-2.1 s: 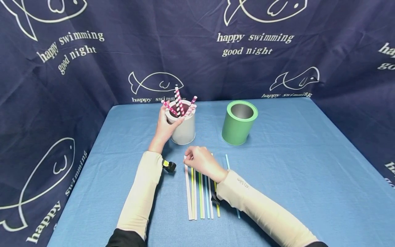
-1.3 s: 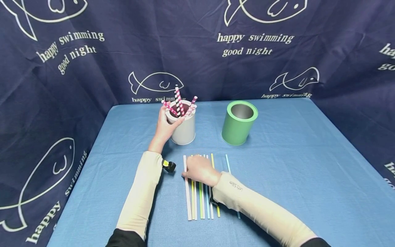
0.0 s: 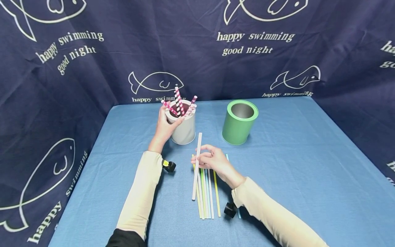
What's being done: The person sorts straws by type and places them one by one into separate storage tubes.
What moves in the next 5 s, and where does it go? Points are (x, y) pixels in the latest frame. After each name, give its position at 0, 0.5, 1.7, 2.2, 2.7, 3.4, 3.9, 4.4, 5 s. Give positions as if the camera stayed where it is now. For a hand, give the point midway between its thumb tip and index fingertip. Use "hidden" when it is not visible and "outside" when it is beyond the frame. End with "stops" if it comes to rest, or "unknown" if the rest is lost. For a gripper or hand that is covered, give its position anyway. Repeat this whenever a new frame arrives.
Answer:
wide pale pink straw: (197, 167) (203, 148) (208, 111) (194, 105) (189, 106) stops
right hand: (200, 155) (206, 140) (211, 111) (197, 102) (192, 106) (218, 102) (247, 100) (250, 105) (250, 107)

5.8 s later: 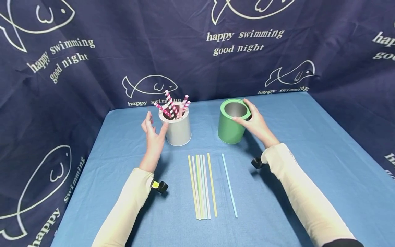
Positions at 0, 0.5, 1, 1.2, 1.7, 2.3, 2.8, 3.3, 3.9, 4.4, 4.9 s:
thin yellow straw: (193, 187) (193, 187) (193, 187) (193, 187) (193, 188) (191, 187) (188, 182) (187, 173) (188, 150) (190, 122) (203, 107)
left hand: (161, 115) (172, 133) (189, 160) (190, 164) (193, 167) (193, 167) (191, 160) (188, 152) (187, 130) (187, 113) (198, 105)

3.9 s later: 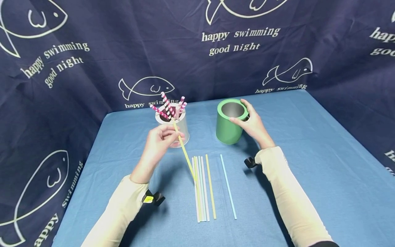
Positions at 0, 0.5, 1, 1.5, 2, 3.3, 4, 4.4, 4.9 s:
thin yellow straw: (185, 152) (186, 123) (198, 108) (212, 107) (215, 107) (220, 106) stops
left hand: (183, 132) (182, 115) (193, 106) (211, 104) (216, 101) (225, 104) (223, 104) (216, 106) (208, 115)

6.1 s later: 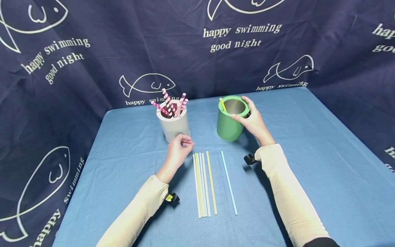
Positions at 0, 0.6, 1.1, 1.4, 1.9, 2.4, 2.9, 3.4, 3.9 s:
thin pale pink straw: (196, 186) (196, 186) (197, 186) (198, 185) (198, 186) (190, 175) (186, 166) (184, 160) (186, 146)
left hand: (196, 143) (198, 159) (199, 165) (200, 163) (200, 162) (193, 153) (187, 145) (187, 140) (192, 134)

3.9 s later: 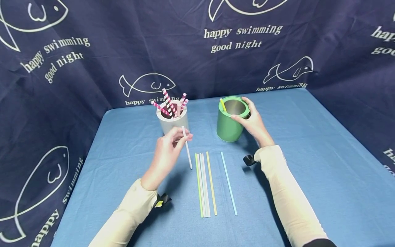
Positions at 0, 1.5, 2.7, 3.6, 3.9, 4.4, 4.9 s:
thin pale pink straw: (187, 148) (207, 108) (221, 107) stops
left hand: (192, 135) (206, 106) (222, 100) (225, 102) (221, 104) (209, 111) (203, 122)

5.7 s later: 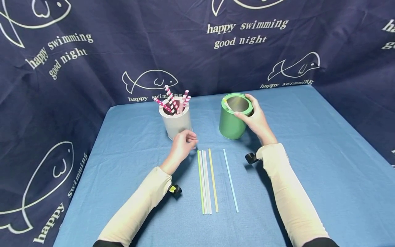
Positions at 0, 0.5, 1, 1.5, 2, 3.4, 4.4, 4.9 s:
thin lime green straw: (201, 183) (201, 183) (201, 183) (202, 182) (202, 183) (189, 148) (189, 140) (193, 120)
left hand: (201, 139) (202, 151) (203, 158) (204, 160) (205, 159) (190, 130) (187, 125) (186, 109)

